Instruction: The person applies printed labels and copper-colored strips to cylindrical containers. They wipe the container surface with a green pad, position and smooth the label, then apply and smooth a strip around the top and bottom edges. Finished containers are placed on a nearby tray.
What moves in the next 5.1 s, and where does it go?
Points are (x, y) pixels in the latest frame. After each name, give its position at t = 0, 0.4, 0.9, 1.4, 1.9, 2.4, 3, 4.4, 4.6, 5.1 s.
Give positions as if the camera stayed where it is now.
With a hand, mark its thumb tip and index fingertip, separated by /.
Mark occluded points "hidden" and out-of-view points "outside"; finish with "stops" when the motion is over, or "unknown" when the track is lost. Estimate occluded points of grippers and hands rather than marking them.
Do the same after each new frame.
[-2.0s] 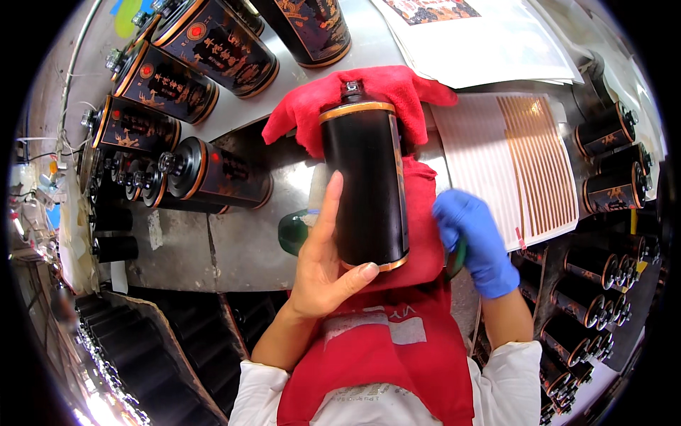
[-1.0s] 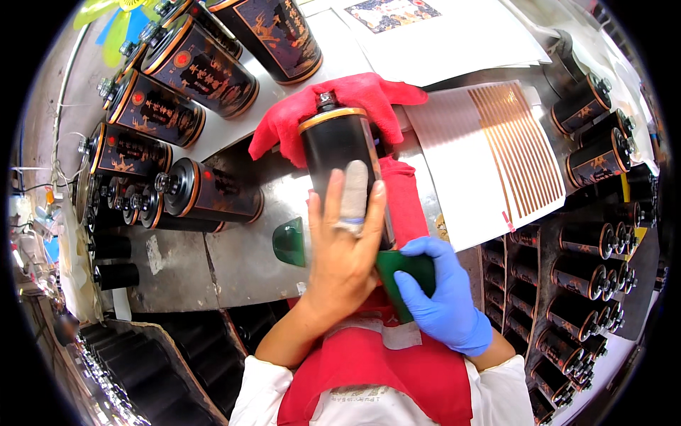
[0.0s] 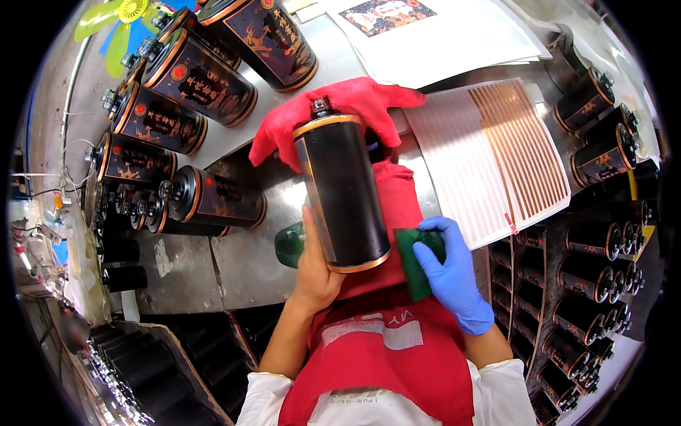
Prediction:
black cylindrical bottle: (342, 192) (339, 191) (338, 193) (345, 189) (359, 178) (243, 252) (153, 246) (144, 242) stops
green smoothing pad: (418, 259) (409, 266) (400, 271) (419, 257) (383, 107) (216, 252) (148, 238) (449, 57) (464, 117) (474, 139)
printed purple and copper label: (387, 14) (387, 14) (387, 14) (387, 14) (387, 14) (387, 14) (387, 14) (385, 11) (393, 27) (435, 55)
left hand: (354, 257)/(300, 208) (363, 251)/(334, 202) (372, 264)/(321, 204) (367, 283)/(342, 258) (380, 258)/(400, 231) (262, 291)/(231, 278) (114, 358)/(104, 367) (359, 181)/(307, 126) (366, 220)/(307, 166) (362, 212)/(325, 165)
right hand: (418, 248)/(425, 226) (408, 253)/(414, 231) (396, 260)/(403, 237) (420, 243)/(423, 220) (327, 94)/(341, 93) (186, 227)/(189, 211) (127, 239)/(128, 227) (437, 23)/(423, 13) (453, 71)/(436, 55) (473, 85)/(471, 94)

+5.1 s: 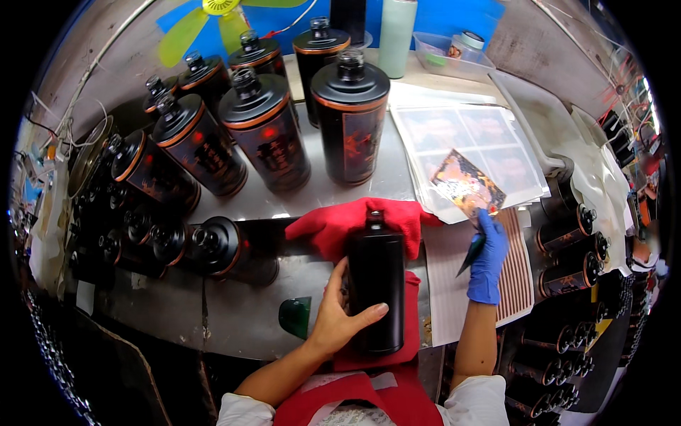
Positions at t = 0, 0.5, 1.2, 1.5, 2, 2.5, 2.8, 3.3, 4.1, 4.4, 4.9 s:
green smoothing pad: (470, 256) (505, 348) (435, 301) (430, 292) (427, 285) (409, 350) (409, 348) (424, 324) (412, 325) (417, 274) (409, 293)
green smoothing pad: (295, 316) (295, 316) (295, 316) (295, 316) (295, 316) (295, 316) (295, 316) (295, 316) (330, 307) (348, 269) (350, 296)
printed purple and copper label: (467, 186) (467, 285) (382, 308) (381, 296) stops
left hand: (384, 309)/(352, 256) (366, 301)/(329, 254) (352, 271)/(350, 268) (346, 258)/(347, 257) (334, 252)/(330, 241) (365, 308)/(353, 256) (369, 308)/(351, 254) (359, 331)/(335, 270) (327, 290)/(316, 278) (344, 252)/(335, 244) (351, 282)/(338, 273)
right hand: (484, 213)/(479, 217) (487, 308)/(480, 285) (406, 265)/(406, 263) (404, 254)/(404, 254) (413, 244)/(414, 241) (391, 320)/(408, 263) (393, 316)/(407, 261) (422, 334)/(427, 309) (412, 320)/(427, 309) (421, 263)/(427, 244) (409, 288)/(423, 261)

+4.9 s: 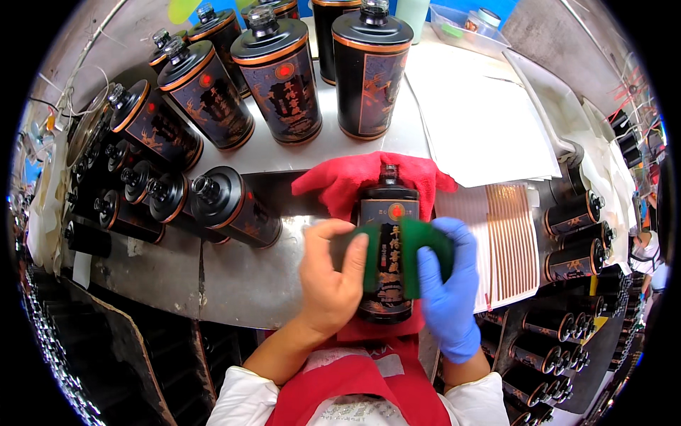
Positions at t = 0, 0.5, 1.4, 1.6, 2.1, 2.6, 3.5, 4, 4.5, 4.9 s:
green smoothing pad: (424, 256) (429, 261) (426, 239) (428, 239) (429, 244) (456, 253) (427, 251) (413, 324) (377, 338) (386, 336)
green smoothing pad: (360, 256) (348, 266) (370, 237) (364, 233) (352, 238) (326, 247) (343, 271) (303, 279) (295, 291) (295, 291)
left hand: (362, 239)/(348, 229) (342, 250)/(332, 242) (376, 216)/(362, 207) (366, 212)/(353, 203) (346, 216)/(337, 210) (332, 227)/(320, 222) (341, 258)/(330, 250) (310, 283)/(295, 263) (369, 307)/(346, 259) (377, 307)/(354, 271)
right hand: (424, 250)/(439, 221) (435, 255)/(437, 237) (427, 229)/(439, 204) (430, 228)/(439, 205) (434, 226)/(431, 212) (456, 243)/(465, 225) (423, 248)/(433, 226) (412, 323)/(419, 315) (390, 344)/(384, 342) (400, 343)/(398, 337)

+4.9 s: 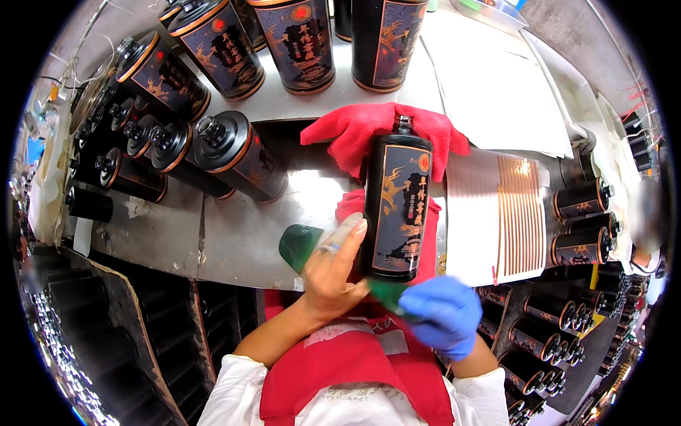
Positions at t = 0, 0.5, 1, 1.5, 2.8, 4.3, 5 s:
green smoothing pad: (392, 296) (395, 298) (380, 205) (434, 112) (484, 323) (522, 224) (518, 220)
printed purple and copper label: (403, 211) (407, 210) (409, 202) (397, 210) (386, 208) (404, 215) (404, 215)
thin copper strip: hidden hidden hidden hidden (494, 246) (434, 160) (439, 163)
small red tab: (495, 275) (495, 275) hidden hidden (493, 289) (489, 183) (489, 180)
left hand: (383, 266)/(362, 223) (379, 268)/(368, 226) (395, 277)/(349, 212) (377, 270)/(353, 222) (378, 273)/(350, 200) (368, 154)/(366, 152) (378, 150)/(375, 147)
right hand: (406, 306)/(405, 296) (409, 310)/(401, 298) (403, 233)/(380, 214) (422, 120)/(422, 103) (490, 297)/(489, 287) (500, 173)/(501, 177) (502, 175)/(502, 181)

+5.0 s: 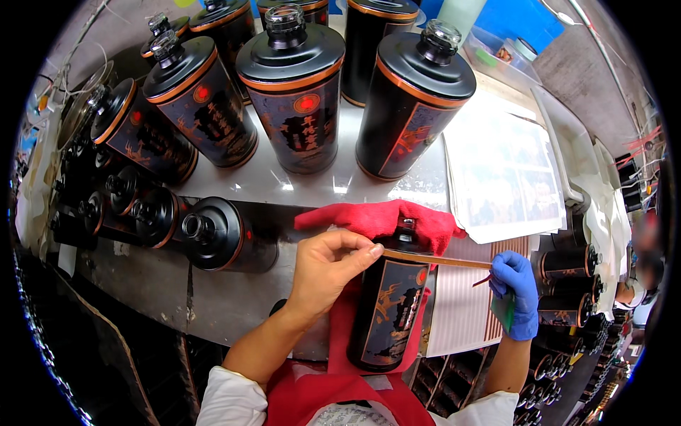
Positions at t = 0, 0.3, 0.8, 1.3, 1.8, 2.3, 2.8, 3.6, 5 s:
black cylindrical bottle: (390, 304) (390, 304) (391, 303) (378, 297) (375, 294) (379, 298) (379, 300) (393, 303) (380, 299)
green smoothing pad: (503, 310) (499, 304) (491, 302) (485, 295) (481, 304) (461, 310) (452, 313) (451, 293) (428, 267)
printed purple and copper label: (397, 311) (397, 311) (397, 310) (379, 300) (359, 289) hidden hidden (413, 313) (377, 302)
thin copper strip: (436, 260) (431, 258) (426, 254) (408, 245) (402, 249) (391, 250) (387, 252) (392, 253) (377, 242)
small red tab: (482, 281) (477, 277) (469, 275) hidden hidden hidden hidden hidden hidden
left hand: (378, 250)/(374, 247) (369, 245)/(358, 240) (370, 240)/(357, 242) (382, 361)/(390, 327) (375, 356)/(394, 339) (386, 373)/(394, 330) (380, 373)/(394, 331) (389, 252)/(359, 199) (387, 368)/(382, 314)
right hand: (495, 266)/(494, 270) (490, 261)/(492, 265) (481, 258)/(481, 262) (468, 254)/(466, 258) (462, 259)/(461, 261) (435, 260)/(434, 260) (424, 258)/(424, 261) (461, 274)/(443, 270) (433, 265)/(448, 237)

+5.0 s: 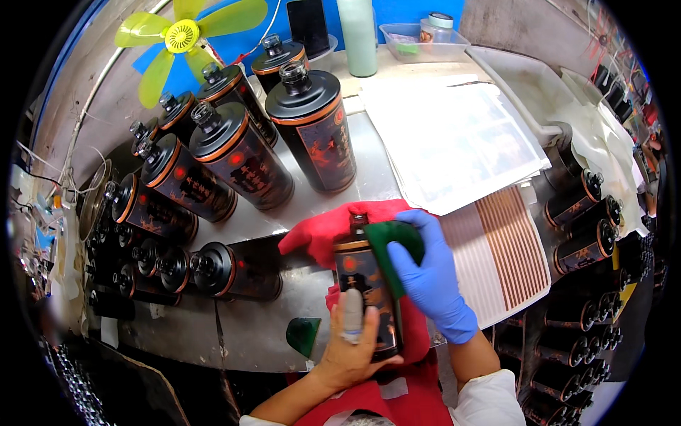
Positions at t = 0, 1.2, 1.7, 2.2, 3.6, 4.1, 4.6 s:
green smoothing pad: (392, 250) (405, 256) (440, 294) (494, 340) (497, 359) (492, 342) (491, 338)
printed purple and copper label: (365, 296) (386, 296) (374, 288) (377, 287) (390, 293) stops
thin copper strip: (352, 245) (360, 243) (361, 237) stops
thin copper strip: hidden hidden hidden (494, 263) (423, 352) (422, 335) (422, 334)
left hand: (400, 360)/(367, 304) (379, 361)/(338, 308) (366, 362)/(325, 301) (367, 355)/(339, 302) (367, 371)/(364, 370) (364, 353)/(356, 357) (370, 353)/(351, 341)
right hand: (395, 247)/(402, 218) (406, 248)/(414, 226) (453, 288)/(456, 274) (505, 311)/(502, 309) (481, 328)/(481, 329) (478, 310)/(478, 312) (478, 305)/(478, 307)

